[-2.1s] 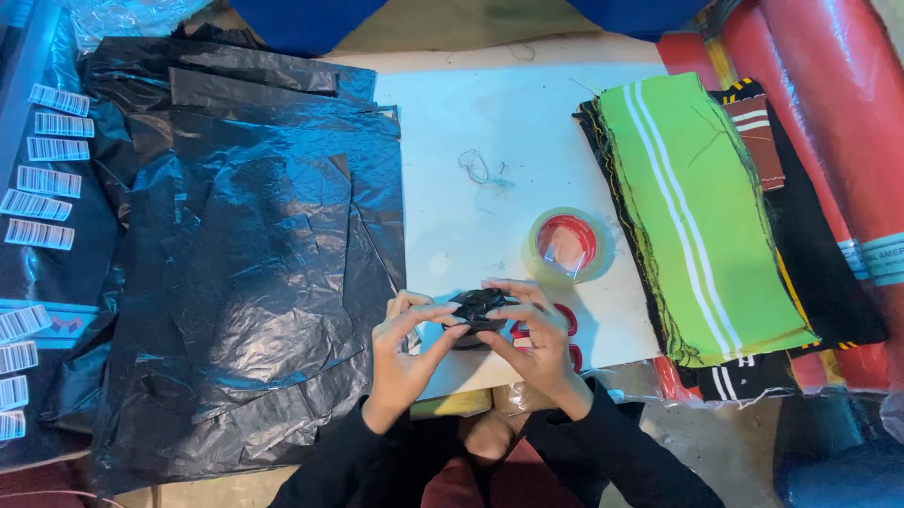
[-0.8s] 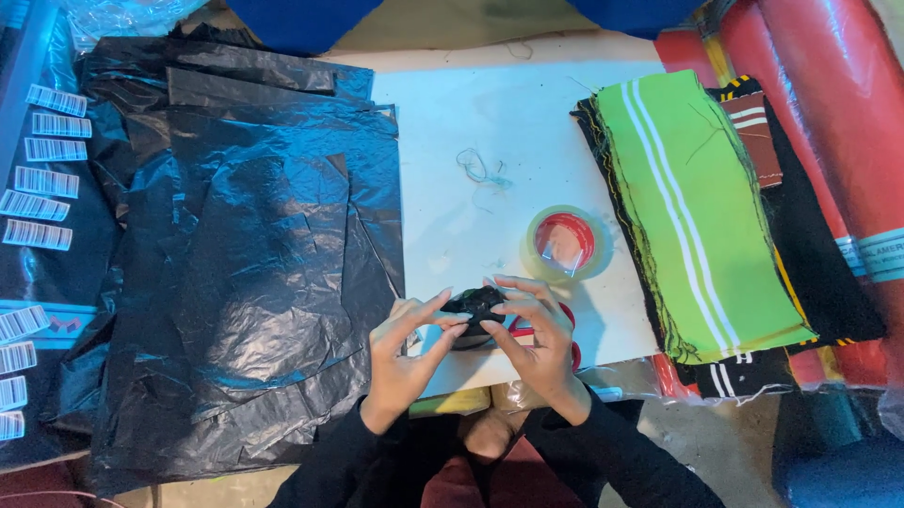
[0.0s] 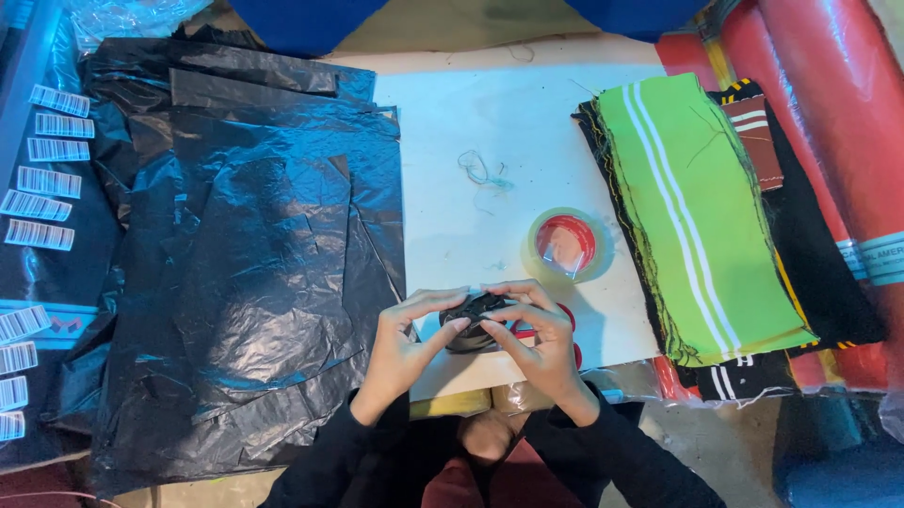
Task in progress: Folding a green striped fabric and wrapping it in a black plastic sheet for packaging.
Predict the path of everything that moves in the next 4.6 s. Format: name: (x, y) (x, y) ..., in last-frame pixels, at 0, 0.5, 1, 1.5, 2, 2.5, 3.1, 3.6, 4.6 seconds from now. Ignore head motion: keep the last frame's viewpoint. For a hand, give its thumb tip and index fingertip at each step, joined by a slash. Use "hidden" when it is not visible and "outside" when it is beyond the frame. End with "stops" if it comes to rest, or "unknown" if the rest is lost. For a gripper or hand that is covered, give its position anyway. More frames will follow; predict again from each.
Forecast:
left hand: (464, 323)/(466, 299) (460, 320)/(467, 313) (465, 319)/(473, 300) (460, 316)/(473, 307) (459, 328)/(448, 311) (447, 309)/(455, 309) (450, 313)/(453, 313) (454, 315)/(468, 303) (451, 311)/(459, 316)
right hand: (485, 323)/(483, 319) (483, 323)/(485, 309) (487, 314)/(483, 299) (485, 313)/(479, 303) (489, 308)/(482, 306) (488, 311)/(481, 307) (487, 309)/(479, 304) (486, 308)/(479, 304) (474, 305)/(472, 306)

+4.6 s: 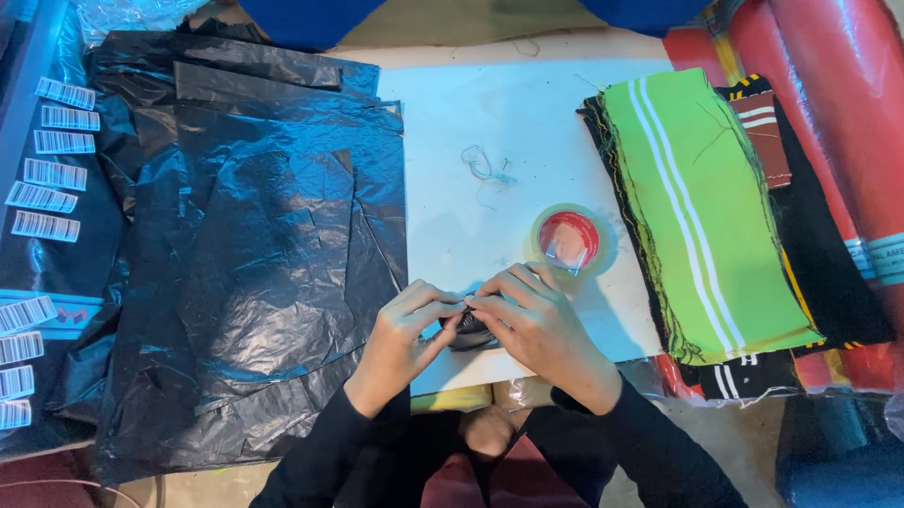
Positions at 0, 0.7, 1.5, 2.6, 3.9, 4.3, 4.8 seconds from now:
strip of clear tape: hidden hidden hidden (565, 250) (565, 250) (566, 245) (509, 293)
left hand: (453, 309)/(460, 314) (449, 306)/(461, 309) (449, 308)/(457, 321) (463, 312)/(456, 330) (469, 331)/(464, 317) (470, 330)/(463, 318) (474, 341)/(465, 318)
right hand: (476, 303)/(474, 304) (483, 304)/(487, 307) (487, 322)/(488, 316) (481, 329)/(481, 310) (591, 243)/(592, 236) (568, 253)/(575, 235) (526, 297)/(551, 278)

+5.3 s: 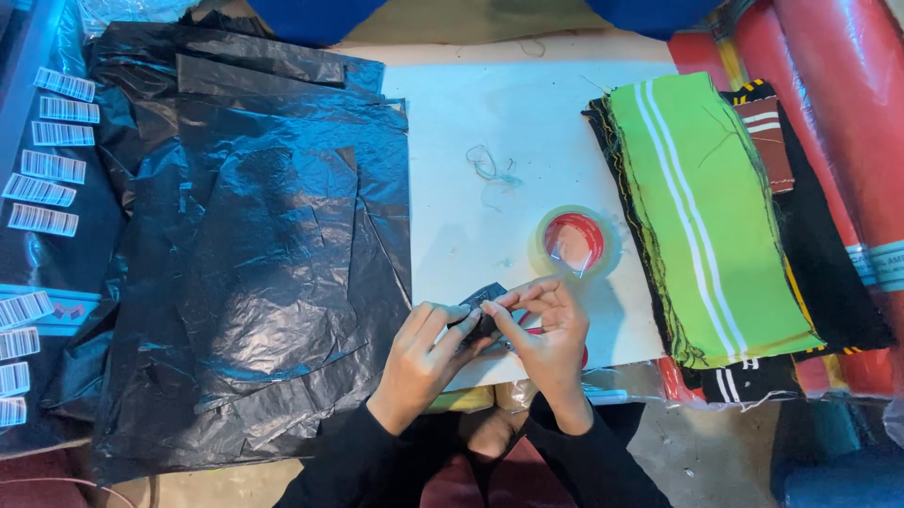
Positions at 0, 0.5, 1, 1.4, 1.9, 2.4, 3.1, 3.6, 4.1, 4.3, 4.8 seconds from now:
left hand: (484, 340)/(474, 318) (485, 344)/(476, 321) (486, 344)/(477, 320) (485, 346)/(452, 337) (483, 343)/(462, 328) (481, 345)/(474, 324) (481, 337)/(475, 326) (487, 331)/(475, 328) (484, 344)/(475, 330) (485, 346)/(474, 337) (482, 343)/(471, 317)
right hand: (490, 315)/(522, 300) (490, 326)/(528, 286) (488, 319)/(519, 284) (490, 320)/(521, 278) (494, 311)/(529, 289) (486, 316)/(516, 303) (480, 313)/(504, 298) (477, 309)/(519, 259) (499, 306)/(508, 268) (500, 306)/(506, 274) (495, 304)/(506, 284)

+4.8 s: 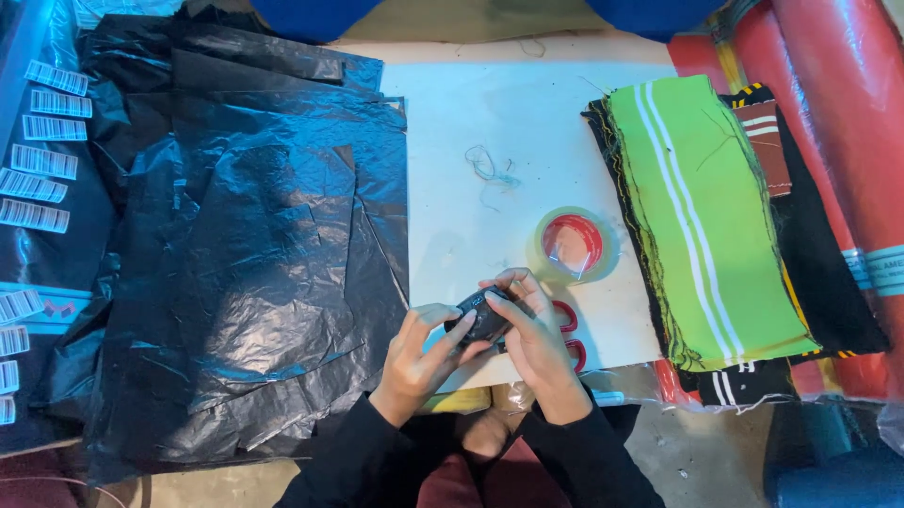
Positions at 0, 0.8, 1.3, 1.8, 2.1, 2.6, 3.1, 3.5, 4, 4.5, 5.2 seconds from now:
small black plastic-wrapped package: (482, 316) (471, 311) (466, 314) (472, 316) (473, 317) (475, 318) (473, 285) (471, 293) (464, 294) (471, 286) (471, 286)
left hand: (480, 342)/(469, 316) (472, 340)/(458, 306) (464, 328)/(460, 295) (467, 350)/(458, 265) (457, 349)/(457, 277) (454, 359)/(471, 286) (442, 273)/(438, 244) (468, 307)/(457, 254) (465, 296)/(458, 254) (167, 214)/(165, 205) (34, 218)/(47, 225)
right hand: (493, 303)/(504, 283) (503, 305)/(484, 272) (486, 336)/(475, 287) (479, 340)/(475, 287) (485, 340)/(479, 299) (484, 344)/(478, 299) (510, 287)/(500, 271) (474, 311)/(475, 259) (457, 321)/(457, 269) stops

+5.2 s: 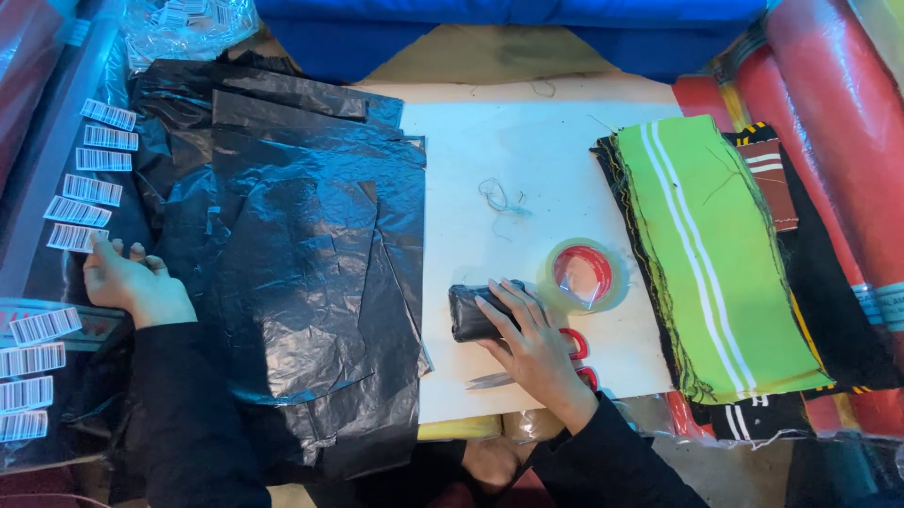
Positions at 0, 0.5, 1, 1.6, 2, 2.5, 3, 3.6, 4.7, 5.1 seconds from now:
white barcode label: (78, 238) (323, 255) (500, 348) (504, 345) (487, 371) (520, 319) (497, 296) stops
left hand: (90, 240)/(100, 247) (287, 242)/(326, 259) (452, 335)/(476, 359) (452, 335)/(466, 306) (480, 365)/(483, 326) (470, 341)/(462, 299) (457, 308)/(461, 287) (465, 311)/(472, 291) (478, 305)/(472, 292) (478, 307)/(471, 293)
right hand: (480, 341)/(480, 295) (477, 337)/(479, 301) (503, 361)/(507, 339) (507, 352)/(511, 348) (492, 378)/(499, 365) (541, 324)/(548, 307) (513, 289)/(522, 275) (510, 292)/(514, 282) (506, 301)/(513, 289) (505, 301)/(512, 284)

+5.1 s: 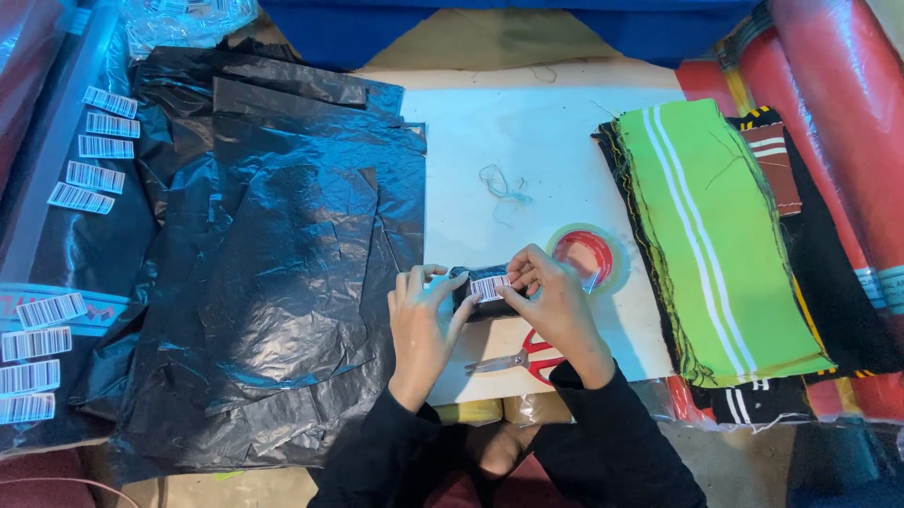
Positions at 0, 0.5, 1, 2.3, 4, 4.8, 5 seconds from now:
small black plastic-wrapped package: (489, 291) (486, 289) (485, 292) (495, 297) outside outside outside
white barcode label: (489, 288) (481, 288) (487, 290) (501, 296) outside outside outside
left hand: (475, 295)/(468, 280) (469, 296)/(463, 281) (471, 299)/(462, 282) (467, 323)/(473, 250) (455, 272)/(456, 261) stops
right hand: (502, 288)/(509, 271) (476, 299)/(468, 284) (476, 324)/(490, 272) (511, 338)/(491, 272) outside outside outside

